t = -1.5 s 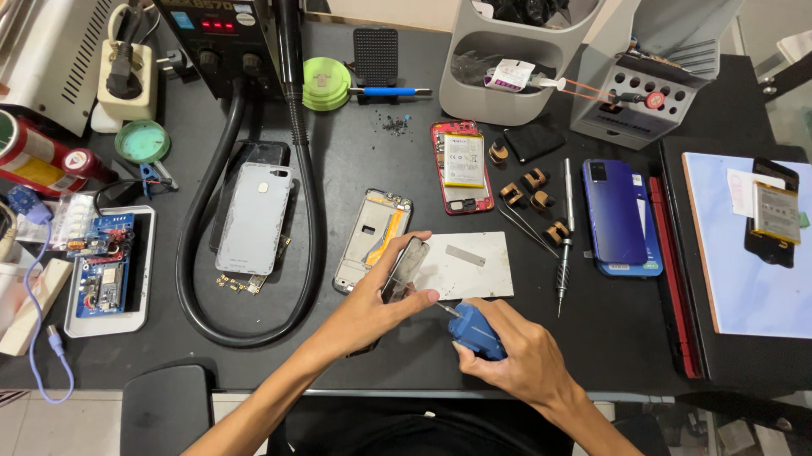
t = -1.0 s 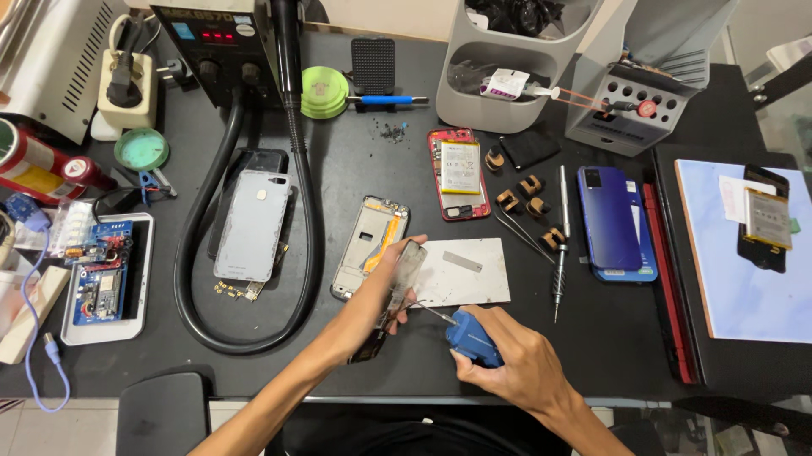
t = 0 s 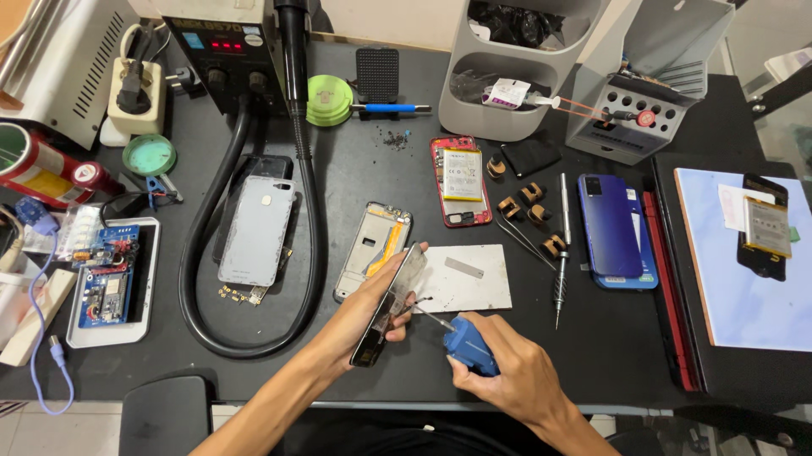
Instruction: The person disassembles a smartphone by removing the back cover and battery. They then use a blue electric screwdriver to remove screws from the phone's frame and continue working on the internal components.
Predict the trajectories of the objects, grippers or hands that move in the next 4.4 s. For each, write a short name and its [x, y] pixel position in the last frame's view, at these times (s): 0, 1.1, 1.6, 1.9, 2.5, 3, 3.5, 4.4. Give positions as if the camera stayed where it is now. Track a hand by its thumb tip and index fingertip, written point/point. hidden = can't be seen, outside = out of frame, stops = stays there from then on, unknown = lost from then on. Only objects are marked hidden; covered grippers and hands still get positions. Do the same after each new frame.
blue electric screwdriver: [469, 346] [462, 359] [455, 368] [452, 371] [479, 342] [475, 345] [486, 337] [513, 326]
phone display panel with silver back: [390, 305] [390, 300] [387, 297] [386, 298] [394, 329] [394, 330] [392, 327] [378, 326]
left hand: [397, 263]/[424, 246] [396, 261]/[420, 241] [393, 257]/[416, 238] [390, 257]/[417, 242] [417, 285]/[436, 255] [417, 298]/[441, 261] [415, 295]/[435, 257] [401, 286]/[412, 277]
right hand: [455, 362]/[464, 316] [452, 377]/[455, 327] [444, 387]/[449, 337] [443, 389]/[447, 341] [461, 354]/[471, 313] [458, 361]/[468, 318] [467, 348]/[480, 309] [492, 337]/[508, 295]

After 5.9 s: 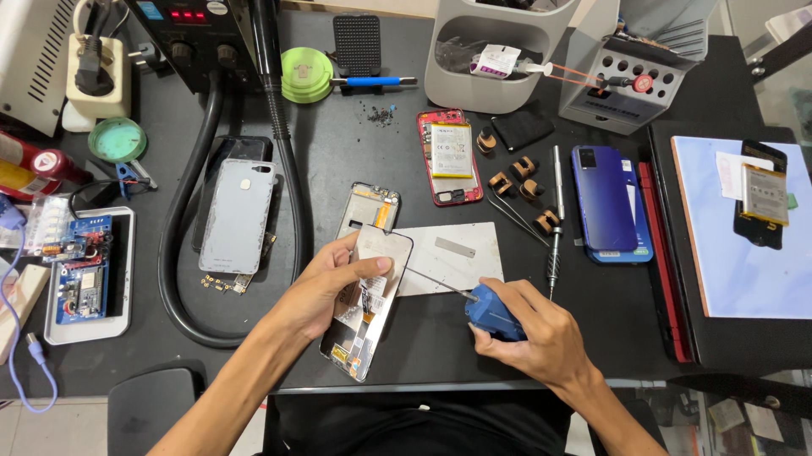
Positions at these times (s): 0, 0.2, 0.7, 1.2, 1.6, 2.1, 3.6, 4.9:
blue electric screwdriver: [492, 313] [491, 316] [485, 322] [497, 306] [500, 302] [496, 302] [476, 326] [472, 336]
phone display panel with silver back: [367, 303] [365, 302] [364, 297] [368, 252] [366, 239] [372, 248] [373, 252] [371, 245]
left hand: [387, 265]/[395, 247] [386, 262]/[393, 246] [381, 257]/[390, 242] [357, 240]/[368, 217] [345, 235]/[368, 200] [378, 256]/[377, 208] [378, 253]/[381, 211] [376, 248]/[376, 208]
right hand: [476, 328]/[484, 283] [475, 330]/[482, 285] [466, 336]/[473, 293] [476, 318]/[493, 273] [477, 312]/[497, 268] [474, 313]/[493, 268] [459, 341]/[466, 300] [456, 352]/[460, 306]

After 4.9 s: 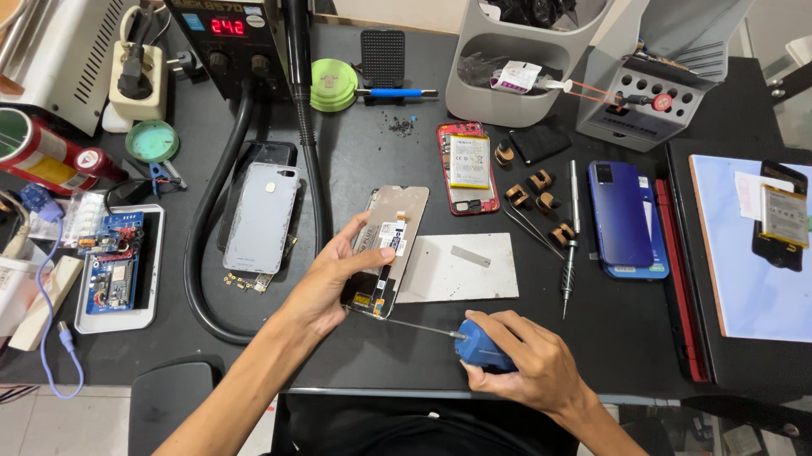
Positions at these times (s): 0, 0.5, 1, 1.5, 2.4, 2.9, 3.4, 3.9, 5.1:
blue electric screwdriver: [482, 346] [489, 337] [490, 336] [494, 334] [499, 322] [494, 327] [481, 337] [488, 342] [504, 326]
phone display panel with silver back: [386, 251] [389, 253] [389, 254] [371, 222] [376, 232] [379, 234] [374, 234] [372, 231] [362, 309]
left hand: [391, 254]/[392, 214] [396, 257]/[396, 215] [395, 257]/[395, 214] [373, 241]/[359, 202] [385, 251]/[367, 217] [386, 251]/[365, 217] [382, 253]/[362, 221] [384, 251]/[362, 213] [386, 256]/[395, 257]
right hand: [466, 361]/[471, 315] [471, 352]/[481, 308] [473, 353]/[481, 308] [473, 343]/[487, 300] [478, 330]/[494, 288] [472, 336]/[487, 295] [462, 348]/[474, 305] [467, 352]/[481, 307] [484, 337]/[494, 294]

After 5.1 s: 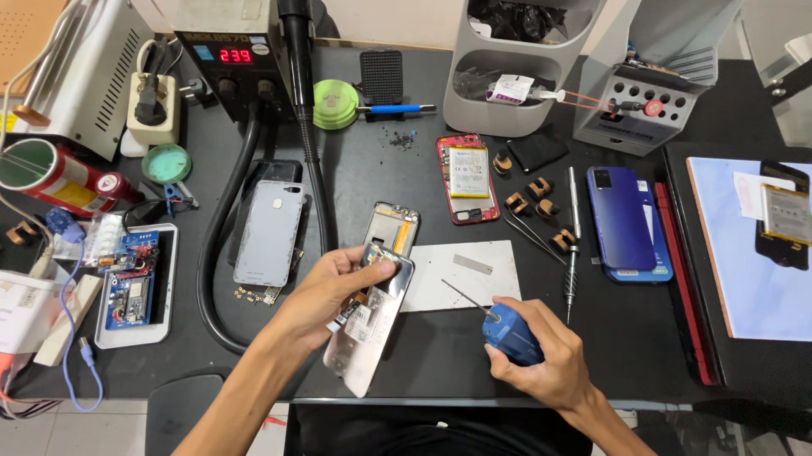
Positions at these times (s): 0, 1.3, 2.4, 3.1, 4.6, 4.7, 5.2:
blue electric screwdriver: [510, 333] [499, 336] [484, 346] [594, 313] stops
phone display panel with silver back: [369, 319] [366, 321] [364, 320] [455, 265] [462, 185] stops
phone midframe with orange flex cable: [388, 236] [388, 236] [388, 236] [388, 236] [388, 236] [388, 236] [410, 239]
left hand: [390, 266]/[400, 268] [396, 276]/[405, 268] [386, 264]/[397, 266] [433, 240]/[434, 219] [395, 219]/[374, 196] [407, 239]/[372, 197] [398, 249]/[386, 204]
right hand: [492, 344]/[499, 301] [479, 354]/[488, 307] [468, 362]/[472, 317] [570, 316]/[597, 285] [573, 310]/[601, 283] stops

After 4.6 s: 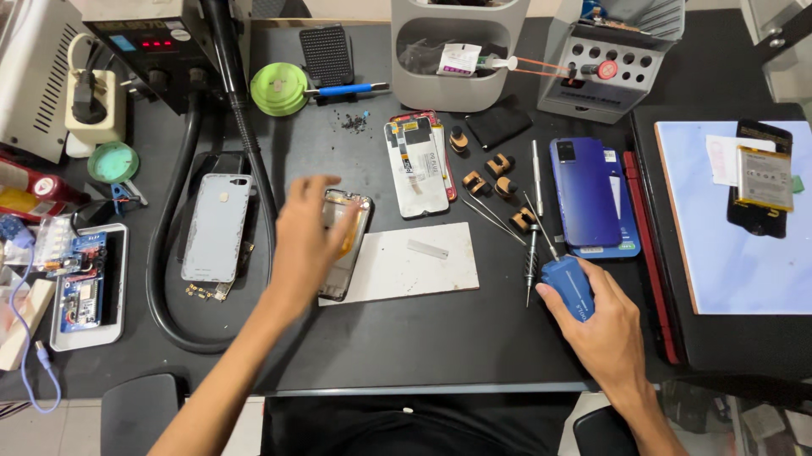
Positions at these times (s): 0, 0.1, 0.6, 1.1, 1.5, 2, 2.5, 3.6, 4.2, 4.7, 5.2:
blue electric screwdriver: [568, 286] [567, 285] [567, 284] [570, 286] [493, 298] [495, 303] [492, 307] [481, 314] stops
phone midframe with orange flex cable: [343, 244] [343, 244] [340, 228] [311, 246] [331, 266] [334, 277] [337, 279] [338, 278] [342, 276] [346, 280] [349, 281]
left hand: [357, 205]/[335, 182] [372, 224]/[332, 184] [365, 235]/[349, 190] [297, 212]/[353, 202] [327, 237]/[368, 220] [337, 242]/[382, 235] [335, 245]/[379, 237] [331, 244]/[377, 234] [334, 246]/[379, 235] [350, 257]/[384, 238] [354, 261]/[386, 239]
right hand: [542, 287]/[572, 259] [540, 287]/[571, 257] [538, 286]/[571, 256] [544, 288]/[572, 250] [478, 316]/[485, 265] [478, 317]/[488, 274] [474, 321]/[483, 276] [466, 331]/[472, 284] stops

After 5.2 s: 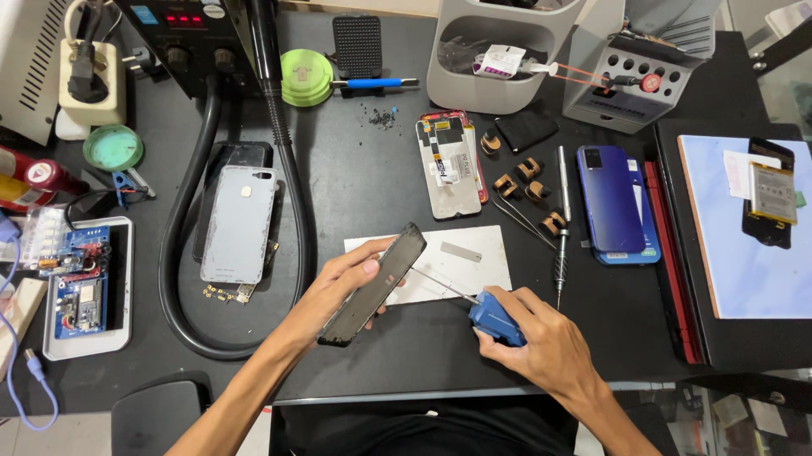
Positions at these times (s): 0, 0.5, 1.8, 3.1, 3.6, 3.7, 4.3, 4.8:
blue electric screwdriver: [496, 318] [504, 310] [504, 311] [507, 314] [509, 310] [506, 312] [513, 320] [506, 330]
phone midframe with orange flex cable: [373, 285] [369, 266] [374, 273] [379, 279] [390, 288] [391, 278] stops
left hand: [375, 263]/[403, 240] [342, 233]/[395, 231] [354, 241]/[396, 229] [381, 274]/[368, 246] [382, 277]/[361, 231] [391, 277]/[375, 233] [436, 313]/[424, 302] [425, 335]/[411, 324]
right hand: [481, 336]/[489, 290] [486, 325]/[498, 280] [484, 325]/[495, 283] [488, 328]/[499, 283] [491, 326]/[503, 278] [488, 330]/[497, 279] [501, 341]/[500, 289] [497, 350]/[490, 300]

